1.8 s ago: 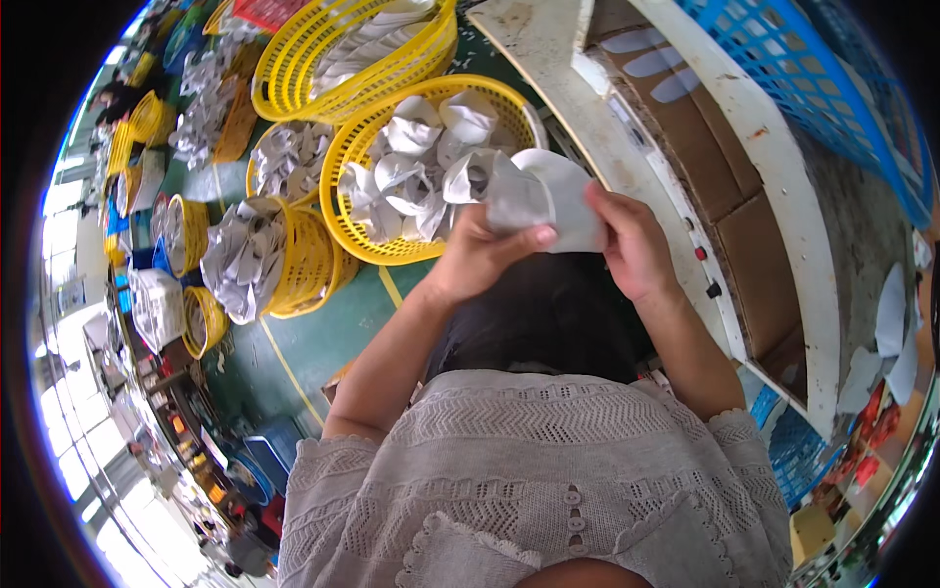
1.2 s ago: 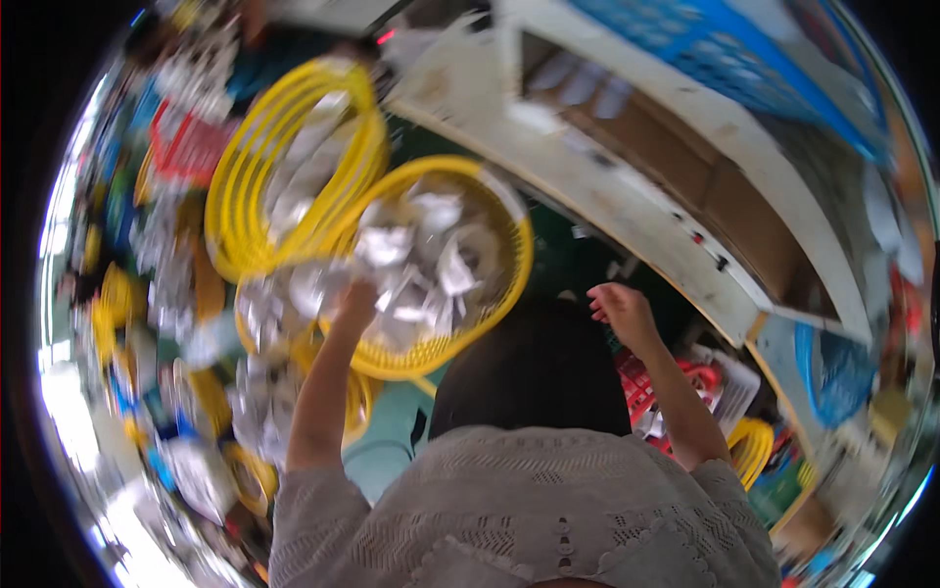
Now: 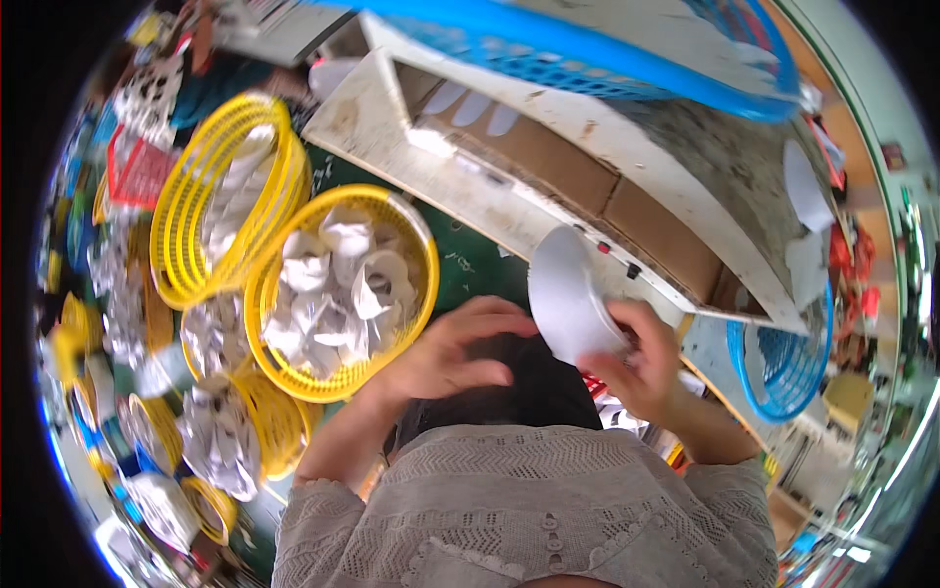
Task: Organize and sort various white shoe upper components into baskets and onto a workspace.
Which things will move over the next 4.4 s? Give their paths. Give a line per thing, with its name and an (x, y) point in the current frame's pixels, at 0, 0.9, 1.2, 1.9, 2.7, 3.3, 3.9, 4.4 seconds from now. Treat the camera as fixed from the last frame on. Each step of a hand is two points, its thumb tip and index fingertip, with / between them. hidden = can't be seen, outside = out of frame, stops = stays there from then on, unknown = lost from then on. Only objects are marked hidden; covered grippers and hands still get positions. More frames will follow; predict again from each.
white shoe upper: (570, 298) (413, 299) (402, 303) (394, 309) (352, 288) (385, 315) (390, 267) (400, 270)
white stiffener strip: hidden (480, 123) (583, 105) (531, 145) (375, 295) (348, 352) (390, 323) (384, 330)
left hand: (486, 347)/(498, 314) (415, 296)/(420, 291) (404, 299)/(409, 291) (392, 302)/(392, 294) (346, 279)/(349, 270) (385, 305)/(390, 288) (388, 289)/(389, 250) (409, 297)/(414, 252)
right hand: (591, 349)/(610, 310) (438, 260)/(435, 256) (590, 108)/(603, 103) (558, 114)/(577, 101) (464, 245)/(424, 248) (464, 353)/(433, 331) (475, 330)/(457, 251) (456, 342)/(448, 252)

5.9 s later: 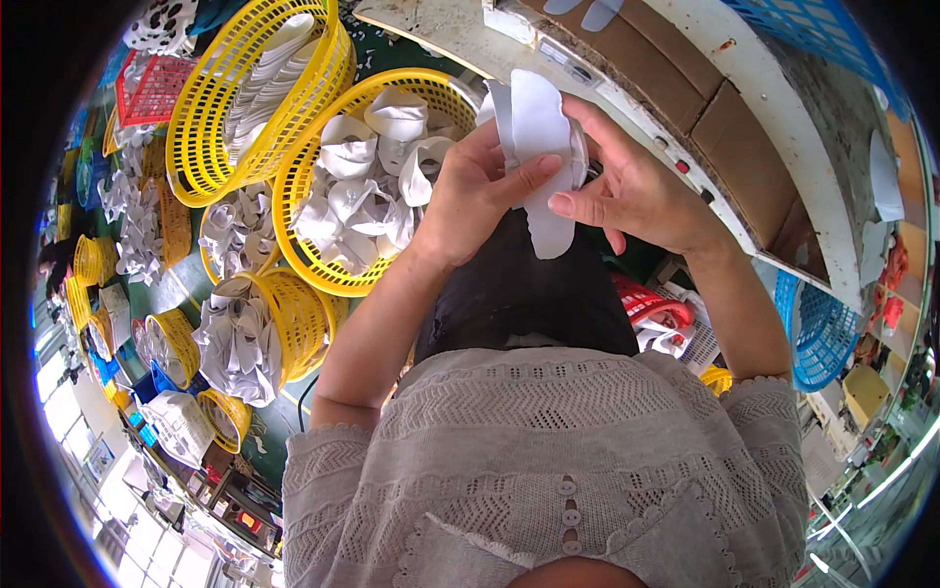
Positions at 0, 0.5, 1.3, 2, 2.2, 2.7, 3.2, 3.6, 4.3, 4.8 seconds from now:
white shoe upper: (507, 125) (486, 121) (522, 118) (545, 139) (535, 148) (569, 143) (591, 170) (557, 153) (550, 152) (543, 140)
white stiffener strip: (542, 162) (501, 131) (510, 121) (566, 135) (554, 136) (585, 144) (598, 171) (555, 142) (544, 126) (537, 115)
left hand: (552, 161)/(552, 133) (511, 128)/(506, 105) (522, 96)/(520, 74) (564, 166)/(566, 132) (558, 172)/(558, 140) (581, 192)/(585, 155) (589, 223)/(596, 197) (565, 211)/(576, 188) (565, 163)/(572, 140) (552, 140)/(561, 124)
right hand: (564, 204)/(555, 111) (547, 199)/(567, 122) (550, 184)/(556, 153) (587, 110)/(584, 96) (617, 115)/(625, 82) (614, 149)/(621, 128) (611, 136)/(567, 82) (622, 101)/(591, 133) (579, 112)/(571, 125) (574, 133)/(574, 145)

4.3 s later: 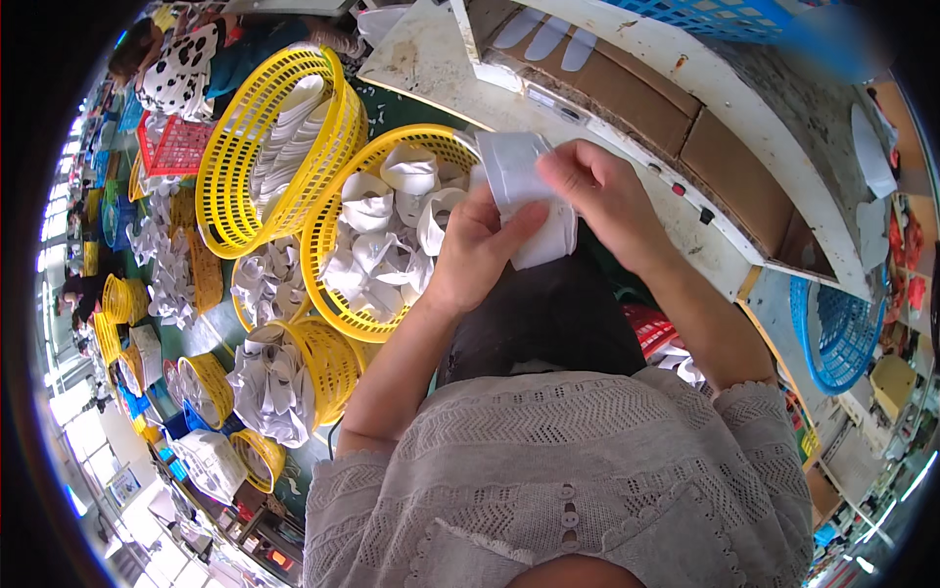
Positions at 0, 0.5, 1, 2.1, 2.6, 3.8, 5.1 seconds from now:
white shoe upper: (529, 198) (523, 188) (530, 195) (515, 184) (521, 191) (574, 204) (485, 147)
left hand: (542, 207)/(547, 184) (528, 188)/(538, 170) (486, 149)/(520, 159) (501, 177)/(505, 155) (481, 194)/(462, 156) (498, 166)/(540, 166) (425, 159)/(463, 137)
right hand: (546, 159)/(546, 171) (548, 178)/(552, 188) (549, 174)/(558, 189) (546, 171)/(538, 170) (556, 192)/(538, 163) (622, 170)/(613, 166) (586, 162)/(559, 213)

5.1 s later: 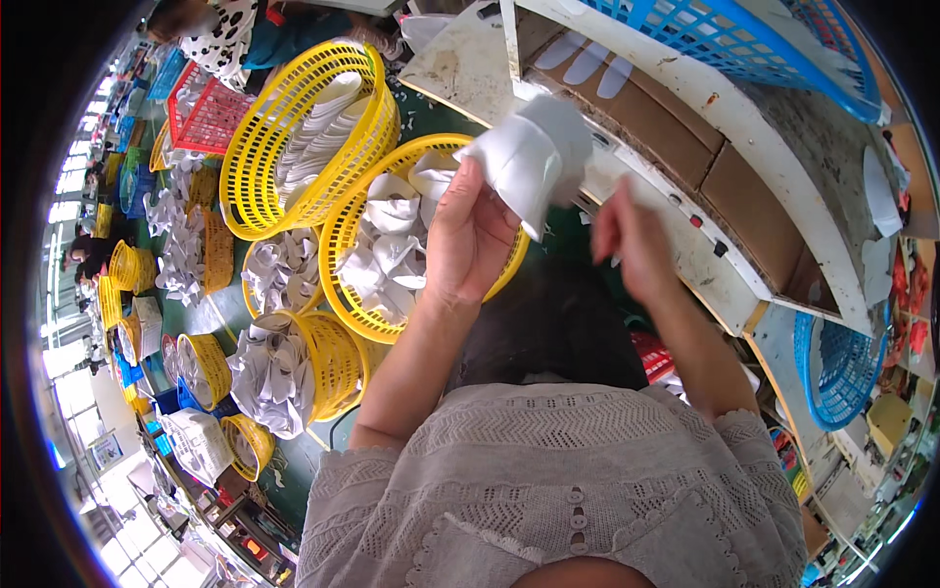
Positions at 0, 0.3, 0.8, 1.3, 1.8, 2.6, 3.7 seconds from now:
white shoe upper: (532, 159) (532, 128) (533, 173) (527, 205) (536, 209) (500, 237) hidden
left hand: (475, 162)/(511, 147) (498, 177)/(516, 164) (469, 191)/(499, 169) (503, 172)/(513, 162) (528, 215)/(527, 191) (516, 293)/(517, 264) (426, 201)/(430, 178)
right hand: (618, 185)/(589, 230) (613, 164)/(555, 150) (595, 128)/(564, 143) (560, 227)/(551, 210) (560, 216)/(550, 199) (561, 228)/(537, 246) (904, 212)/(910, 210)

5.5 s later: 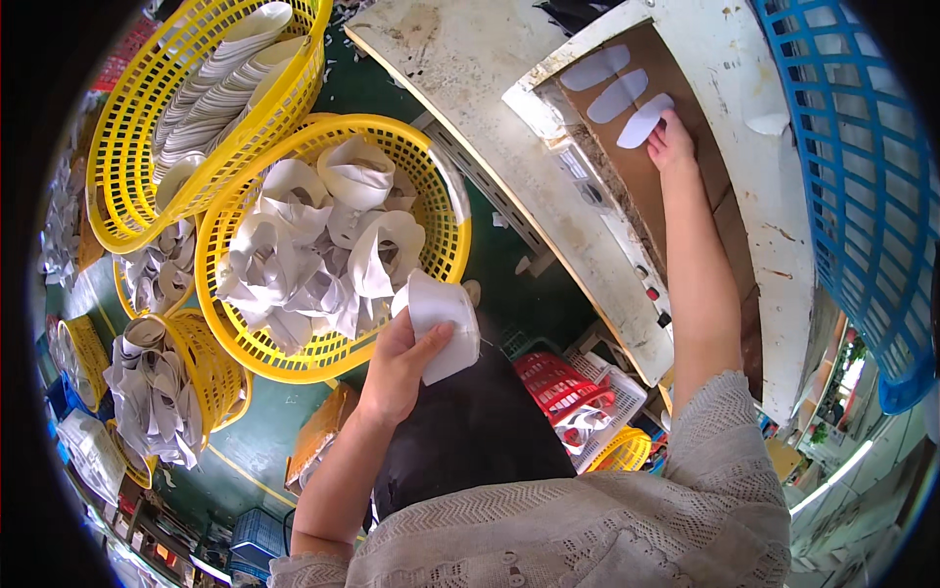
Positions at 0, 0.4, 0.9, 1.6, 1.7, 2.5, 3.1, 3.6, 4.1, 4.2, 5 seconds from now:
white shoe upper: (441, 323) (428, 321) (458, 319) (524, 346) (541, 375) (537, 380) (516, 371) (535, 376) (576, 382) (580, 385) (590, 407)
white stiffener strip: (645, 121) (644, 129) (583, 387) (607, 436) (604, 437) (585, 428) (568, 415) (561, 415) (576, 405) (582, 405) (623, 419)
left hand: (447, 326)/(449, 305) (438, 315)/(444, 293) (457, 308)/(478, 285) (512, 342)/(555, 309) (523, 350)/(569, 318) (578, 406)/(579, 361) (564, 390)/(558, 364) (559, 380)/(557, 349) (592, 391)/(598, 356) (598, 395)/(605, 357) (593, 419)/(602, 389)
right hand: (655, 111)/(657, 113) (665, 133)/(669, 118) (637, 433)/(591, 319) (613, 483)/(600, 346) (611, 480)/(594, 347) (602, 481)/(580, 351) (569, 470)/(567, 342) (561, 469)/(598, 367) (563, 444)/(565, 376) (562, 436)/(567, 377) (648, 409)/(645, 373)

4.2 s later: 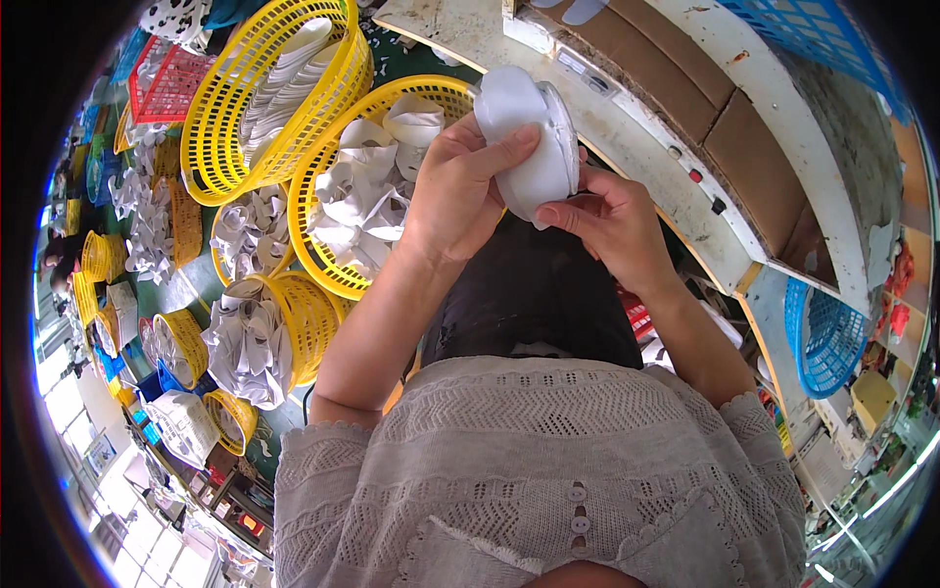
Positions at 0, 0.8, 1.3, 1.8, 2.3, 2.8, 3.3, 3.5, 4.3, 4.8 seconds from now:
white shoe upper: (536, 147) (547, 161) (555, 175) (531, 138) (536, 143) (543, 152) (542, 155) (546, 151) (527, 164) (613, 163)
white stiffener strip: (524, 144) (570, 156) (570, 170) (527, 126) (526, 127) (537, 137) (545, 139) (550, 137) hidden hidden
left hand: (530, 127)/(543, 114) (570, 191)/(577, 170) (573, 212)/(583, 185) (539, 143)/(540, 115) (537, 129)/(537, 108) (543, 133)/(543, 112) (516, 109)/(547, 115) (514, 114)/(545, 129) (478, 108)/(478, 124) (538, 123)/(578, 136)
right hand: (543, 210)/(549, 170) (577, 127)/(576, 112) (601, 107)/(596, 155) (557, 175)/(563, 164) (540, 188)/(545, 185) (548, 200)/(550, 191) (565, 160)/(572, 192) (573, 134)/(587, 184) (579, 205)/(577, 189) (678, 140)/(657, 124)

